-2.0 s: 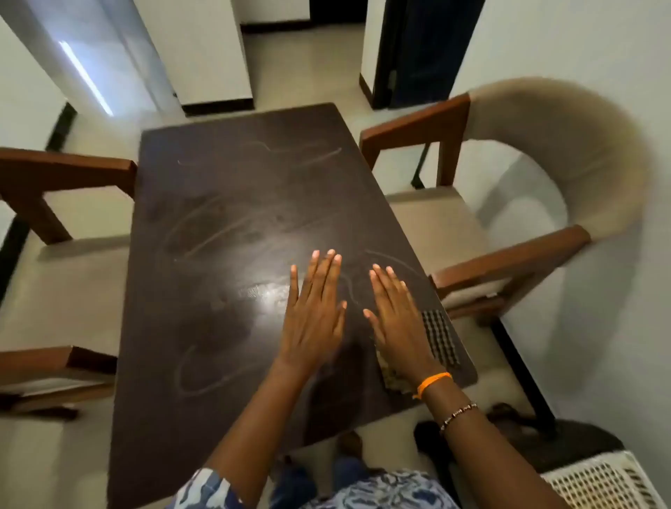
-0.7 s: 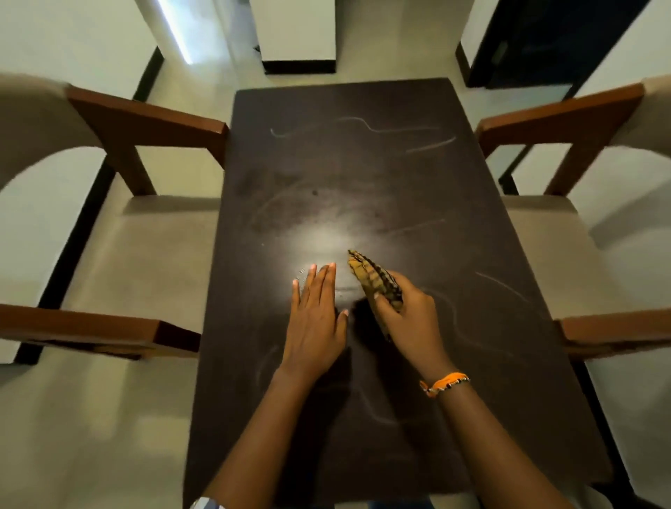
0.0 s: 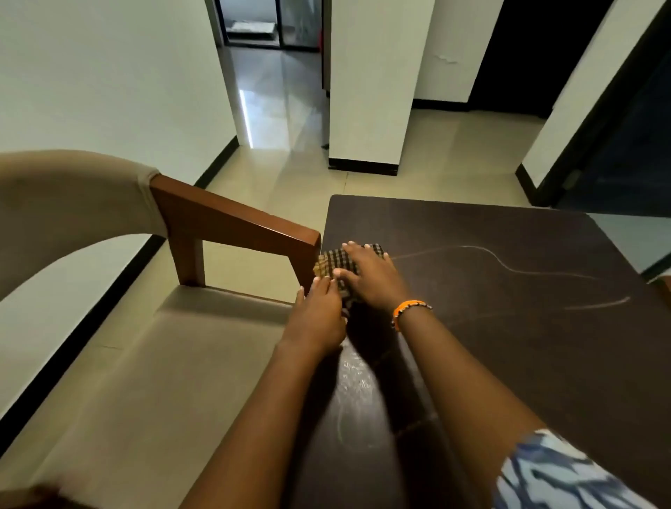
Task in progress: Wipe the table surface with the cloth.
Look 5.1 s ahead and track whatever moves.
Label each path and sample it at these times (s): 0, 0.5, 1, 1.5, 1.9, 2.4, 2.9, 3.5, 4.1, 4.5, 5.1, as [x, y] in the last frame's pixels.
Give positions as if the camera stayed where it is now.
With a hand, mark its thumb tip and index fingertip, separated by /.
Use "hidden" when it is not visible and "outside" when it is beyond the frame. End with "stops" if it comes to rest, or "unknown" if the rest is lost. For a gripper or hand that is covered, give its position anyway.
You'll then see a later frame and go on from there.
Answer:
checkered cloth: [348, 268] [445, 250] [352, 230] [443, 221] [344, 207] [430, 207] [372, 207] [350, 217] [466, 231] [378, 226] [608, 245]
left hand: [344, 310]/[339, 268] [371, 301]/[348, 263] [367, 311]/[346, 282] [370, 287]/[352, 252] [367, 289]/[355, 258] [372, 288]/[352, 244] [372, 289]/[353, 246] [369, 289]/[351, 259] [371, 287]/[352, 243] [373, 287]/[358, 254] [510, 297]/[475, 269]
right hand: [335, 267]/[345, 240] [419, 248]/[421, 228] [324, 234]/[324, 214] [423, 220]/[437, 211] [322, 216]/[323, 198] [408, 207]/[420, 193] [357, 215]/[357, 196] [329, 231]/[326, 210] [446, 230]/[455, 214] [355, 238]/[352, 217] [582, 245]/[590, 227]

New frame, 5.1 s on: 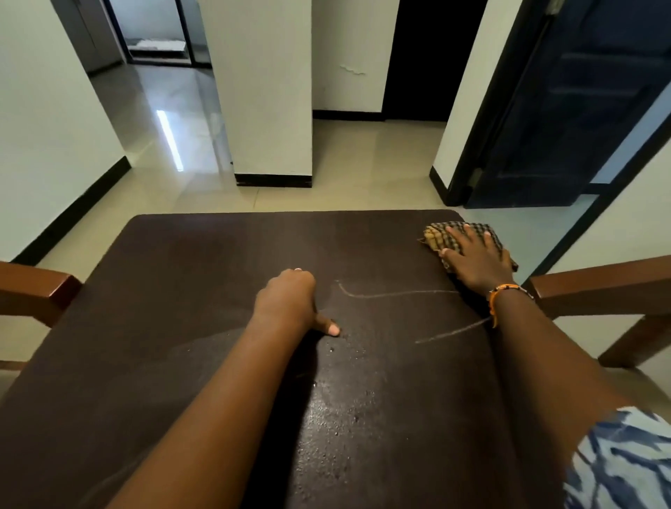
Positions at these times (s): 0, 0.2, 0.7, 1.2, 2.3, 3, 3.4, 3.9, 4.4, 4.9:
checkered cloth: [468, 246] [423, 235] [366, 218] [420, 233] [358, 284] [356, 299] [517, 311] [253, 309] [403, 320] [84, 343]
left hand: [343, 335]/[304, 299] [342, 336]/[303, 301] [342, 337]/[306, 279] [342, 332]/[309, 267] [337, 390]/[310, 295] [335, 386]/[306, 292] [338, 387]/[303, 293] [215, 390]/[187, 305] [161, 432]/[160, 348] outside
right hand: [445, 247]/[454, 224] [395, 237]/[404, 216] [346, 223]/[346, 202] [392, 236]/[400, 214] [330, 305]/[329, 267] [323, 326]/[324, 283] [491, 317]/[498, 283] [213, 339]/[226, 294] [365, 332]/[389, 294] [17, 380]/[39, 321]

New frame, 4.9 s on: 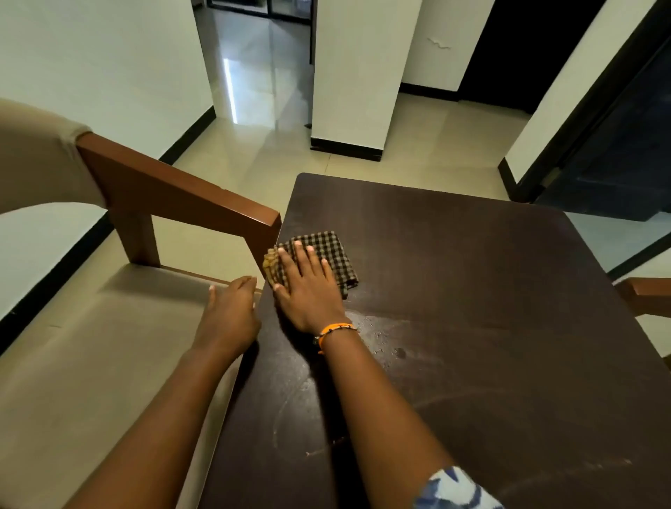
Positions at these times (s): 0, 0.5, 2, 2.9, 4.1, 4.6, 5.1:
checkered cloth: [310, 264] [323, 231] [394, 286] [434, 306] [558, 339] [544, 323] [632, 353]
left hand: [264, 300]/[255, 271] [266, 297]/[268, 284] [260, 317]/[263, 302] [265, 333]/[253, 298] [438, 349]/[438, 300] [487, 361]/[482, 311] [524, 419]/[503, 333]
right hand: [276, 279]/[282, 244] [299, 237]/[300, 214] [360, 285]/[375, 257] [401, 306]/[418, 278] [517, 330]/[538, 304] [511, 335]/[513, 296] [593, 343]/[608, 313]

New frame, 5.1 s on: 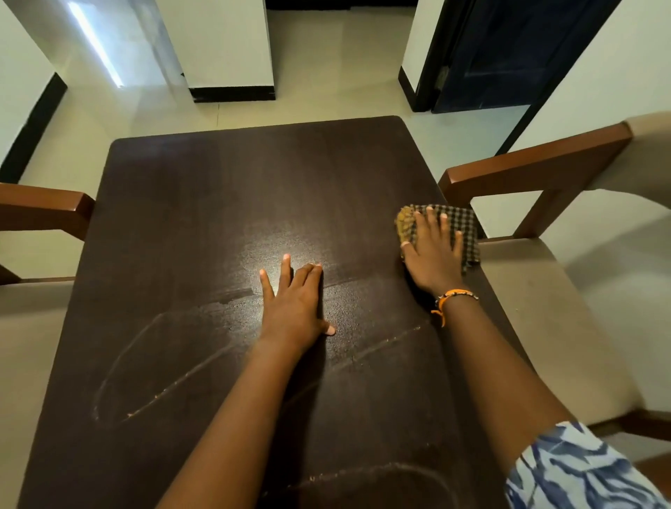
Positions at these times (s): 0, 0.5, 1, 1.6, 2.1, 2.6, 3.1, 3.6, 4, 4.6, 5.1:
checkered cloth: [437, 237] [387, 260] [401, 283] [480, 297] [350, 320] [498, 308] [308, 318] [263, 307] [118, 337] [185, 336] [107, 250]
left hand: [338, 321]/[316, 253] [311, 351]/[284, 282] [310, 354]/[287, 286] [310, 357]/[287, 288] [307, 353]/[290, 286] [308, 356]/[288, 289] [220, 365]/[190, 309] [68, 406]/[57, 357] [31, 438]/[39, 386] [35, 423]/[38, 382] [51, 418]/[44, 379]
right hand: [407, 238]/[420, 208] [361, 283]/[362, 242] [366, 297]/[376, 257] [452, 303]/[462, 267] [319, 353]/[319, 306] [466, 310]/[483, 276] [278, 353]/[277, 305] [224, 322]/[239, 280] [77, 378]/[81, 327] [146, 356]/[160, 307] [78, 273]/[81, 239]

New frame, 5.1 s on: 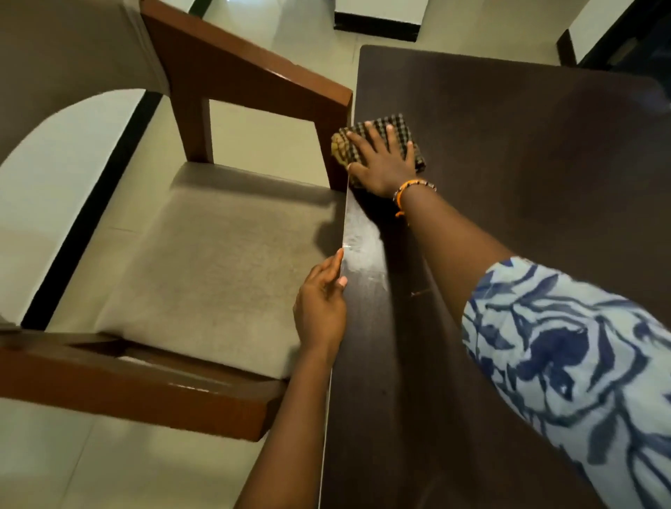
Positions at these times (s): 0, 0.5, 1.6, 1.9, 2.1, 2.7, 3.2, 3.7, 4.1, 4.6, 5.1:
checkered cloth: [376, 148] [364, 254] [415, 276] [545, 287] [501, 291] [665, 325] [579, 310] outside outside outside outside
left hand: [341, 278]/[339, 244] [335, 314]/[332, 290] [343, 328]/[333, 306] [387, 340]/[349, 295] [425, 345]/[402, 288] [521, 356]/[514, 301] [549, 351]/[548, 302] outside/[665, 321] outside outside outside/[670, 342]
right hand: [350, 163]/[352, 132] [335, 288]/[330, 242] [390, 314]/[381, 265] [508, 297]/[524, 259] [453, 302]/[472, 260] [622, 339]/[637, 295] [538, 331]/[548, 285] outside outside outside outside

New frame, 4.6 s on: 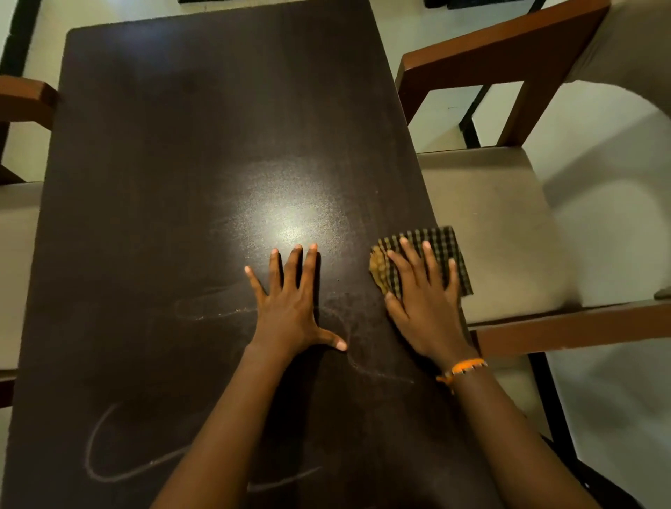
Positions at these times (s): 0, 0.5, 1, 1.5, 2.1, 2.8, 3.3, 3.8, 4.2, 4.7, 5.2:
checkered cloth: [420, 263] [398, 198] [388, 270] [373, 251] [347, 234] [318, 318] [295, 332] [278, 273] [173, 269] [67, 278] [218, 276]
left hand: [350, 342]/[309, 240] [353, 341]/[310, 242] [352, 339]/[313, 243] [330, 332]/[280, 254] [235, 347]/[213, 292] [205, 357]/[177, 301] [203, 352]/[176, 301] [157, 349]/[136, 304] [29, 374]/[13, 336] [8, 379]/[19, 347] [15, 366]/[35, 346]
right hand: [389, 294]/[391, 253] [368, 223]/[369, 185] [358, 302]/[355, 256] [342, 280]/[341, 236] [315, 251]/[321, 211] [279, 338]/[296, 288] [263, 364]/[269, 310] [244, 299]/[256, 250] [136, 292]/[151, 243] [37, 323]/[41, 278] [187, 286]/[198, 245]

